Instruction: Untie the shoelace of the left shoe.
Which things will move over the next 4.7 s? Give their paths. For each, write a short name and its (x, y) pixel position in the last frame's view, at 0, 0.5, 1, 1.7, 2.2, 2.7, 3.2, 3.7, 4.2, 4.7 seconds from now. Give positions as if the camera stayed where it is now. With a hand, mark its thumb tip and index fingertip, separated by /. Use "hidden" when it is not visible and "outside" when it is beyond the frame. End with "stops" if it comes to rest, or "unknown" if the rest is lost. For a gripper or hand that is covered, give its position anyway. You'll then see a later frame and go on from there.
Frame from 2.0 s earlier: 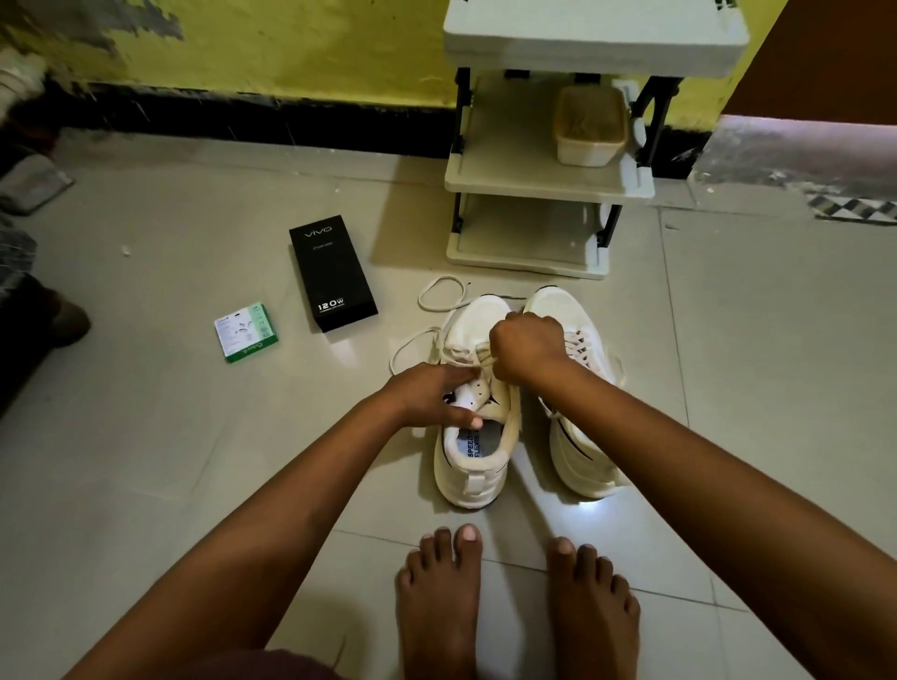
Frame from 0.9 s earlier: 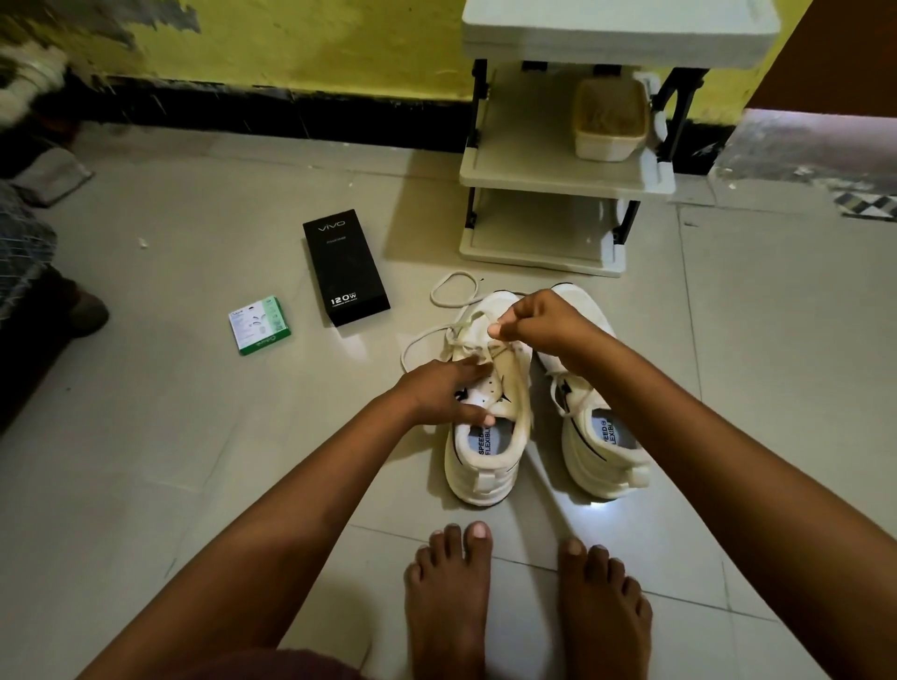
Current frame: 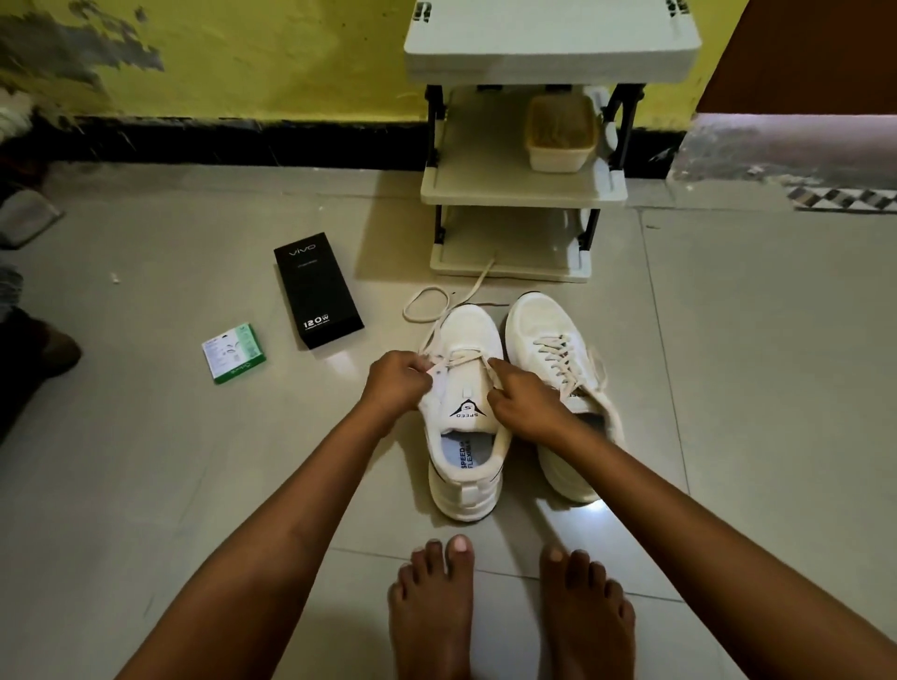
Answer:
off-white shoelace: (444, 349) (461, 345) (469, 349) (472, 352) (468, 353) (474, 357) (477, 352) (478, 353) (484, 344) (485, 346)
left hand: (420, 381)/(435, 373) (462, 368)/(460, 348) (460, 363)/(466, 366) (467, 357)/(468, 354) (448, 358)/(460, 357) (445, 357)/(456, 353) (446, 367)/(461, 358) (456, 370)/(468, 354) (467, 345)/(476, 345) (468, 352)/(470, 356)
right hand: (494, 389)/(493, 363) (458, 415)/(488, 358) stops

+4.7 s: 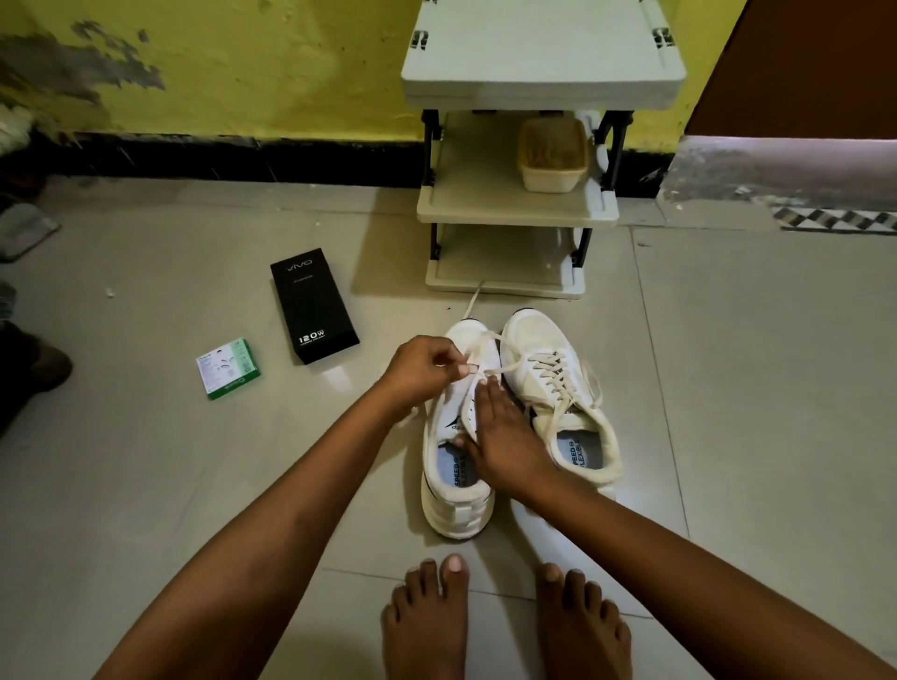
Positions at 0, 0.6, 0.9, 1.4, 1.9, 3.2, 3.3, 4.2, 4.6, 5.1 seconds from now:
off-white shoelace: (479, 363) (480, 370) (484, 361) (487, 366) (481, 390) (480, 371) stops
left hand: (463, 368)/(465, 372) (447, 376)/(454, 375) (467, 369)/(474, 360) (471, 373)/(468, 379) (442, 380)/(455, 374) (438, 369)/(447, 364) (451, 363)/(454, 360) (472, 374)/(475, 369) (444, 364)/(444, 349) (461, 370)/(460, 370)

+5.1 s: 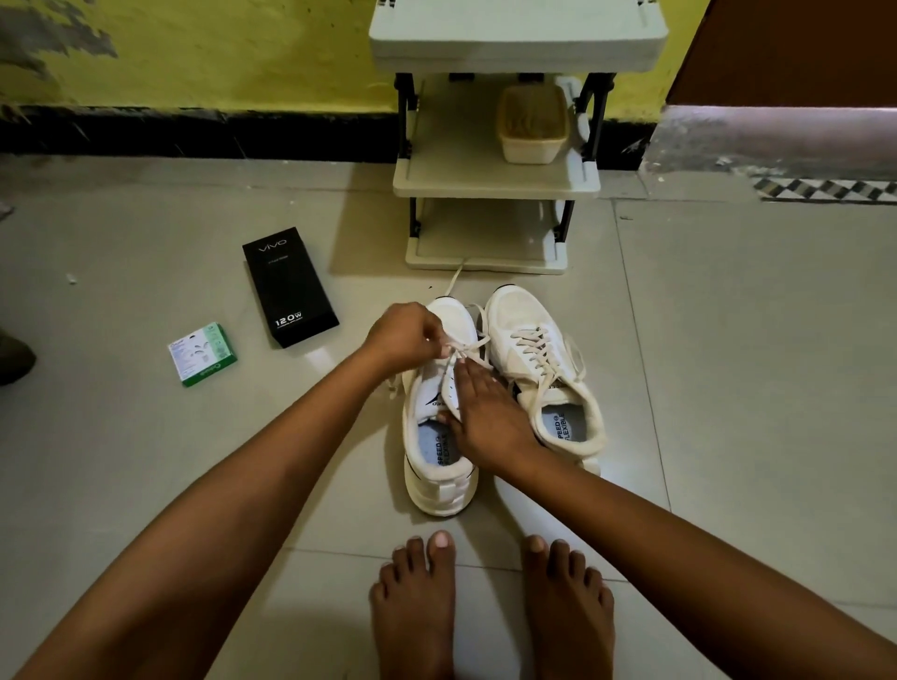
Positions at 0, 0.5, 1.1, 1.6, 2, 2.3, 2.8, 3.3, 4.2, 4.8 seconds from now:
off-white shoelace: (461, 345) (461, 345) (463, 349) (472, 336) (463, 344) (461, 326) (460, 346) (454, 341) (451, 333) (468, 349)
left hand: (443, 348)/(442, 348) (421, 343)/(424, 343) (420, 361)/(430, 351) (469, 337)/(468, 336) (426, 340)/(427, 341) (441, 325)/(443, 321) (427, 345)/(429, 343) (430, 366)/(433, 345) (451, 316)/(451, 311) (460, 349)/(452, 349)

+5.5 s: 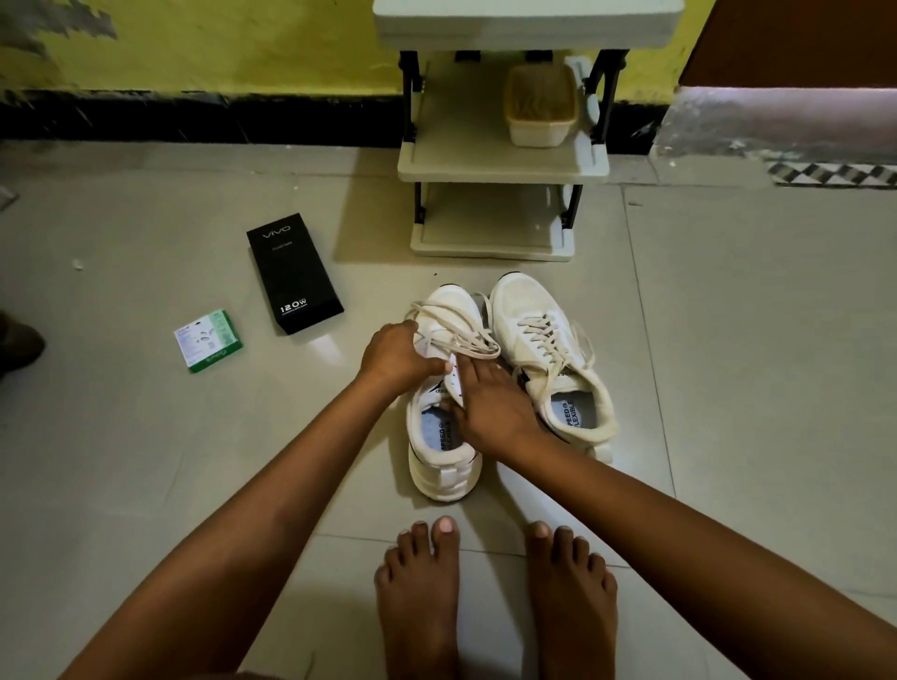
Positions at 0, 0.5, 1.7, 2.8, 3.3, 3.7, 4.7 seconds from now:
off-white shoelace: (457, 328) (454, 328) (447, 311) (440, 306) (436, 320) (431, 318) (456, 323)
left hand: (447, 362)/(419, 324) (429, 334)/(411, 320) (425, 270)/(433, 278) (451, 397)/(438, 351) stops
right hand: (443, 392)/(460, 342) (443, 393)/(460, 343) (442, 388)/(464, 338) (459, 269)/(460, 278) (477, 347)/(480, 333) (481, 335)/(484, 328) (485, 337)/(489, 329)

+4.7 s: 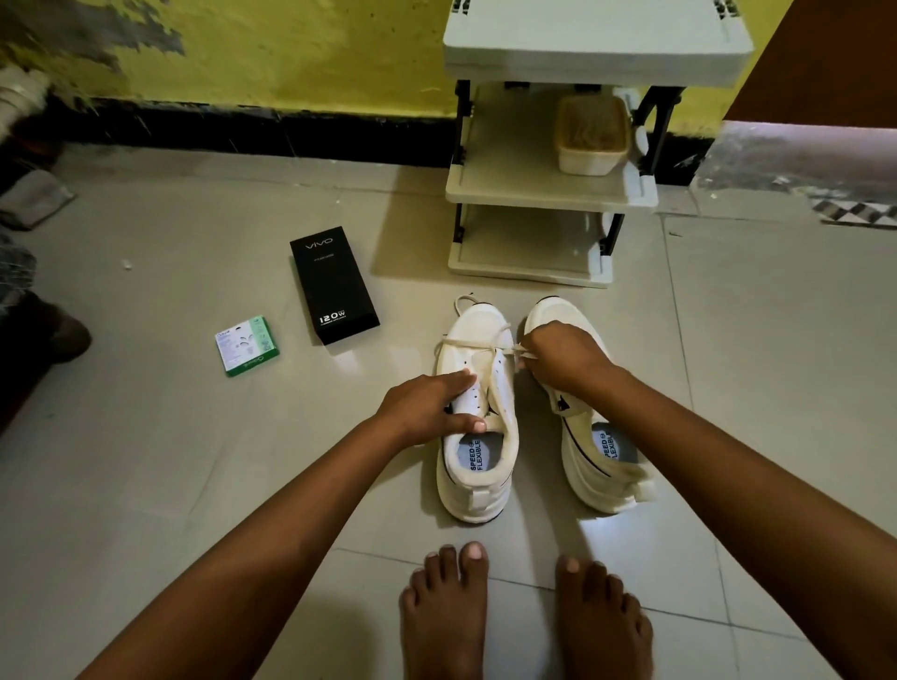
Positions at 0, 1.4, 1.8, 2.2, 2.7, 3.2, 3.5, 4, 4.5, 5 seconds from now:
off-white shoelace: (493, 345) (509, 354) (531, 293) (526, 301) (521, 285) (504, 341) (530, 303) (513, 294) (521, 324) (507, 350)
right hand: (522, 361)/(526, 353) (506, 371)/(521, 372) (528, 289)/(524, 295) (527, 275)/(513, 279) (508, 290)/(513, 269) (503, 340)/(500, 345) (518, 301)/(511, 306) (505, 294)/(499, 290) (513, 335)/(515, 326) (518, 356)/(522, 352)

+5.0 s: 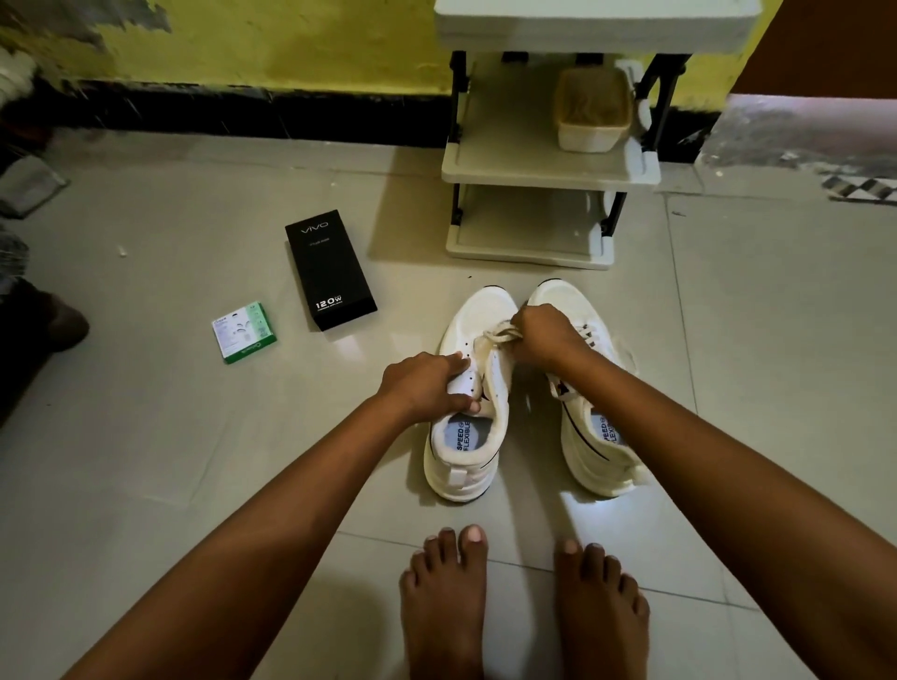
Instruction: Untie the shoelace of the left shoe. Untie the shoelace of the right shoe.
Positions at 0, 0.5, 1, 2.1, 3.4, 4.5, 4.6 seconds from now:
white sneaker: (469, 395) (469, 396) (463, 392) (458, 376) stops
white sneaker: (590, 397) (590, 397) (590, 397) (619, 394) (583, 388) stops
off-white shoelace: (505, 334) (510, 332) (541, 284) (734, 391) (737, 409) stops
off-white shoelace: (586, 338) (586, 338) (586, 338) (599, 362) (579, 359) (585, 356) (591, 356)
left hand: (481, 398)/(467, 348) (478, 392)/(461, 362) (466, 390)/(449, 352) (610, 353)/(610, 330) (559, 388)/(555, 363) (562, 398)/(556, 395) (583, 382)/(580, 388)
right hand: (517, 340)/(521, 336) (512, 338)/(507, 338) (531, 295)/(519, 295) (729, 397)/(732, 394) (602, 394)/(611, 403) (587, 396)/(602, 349) (586, 395)/(601, 348)

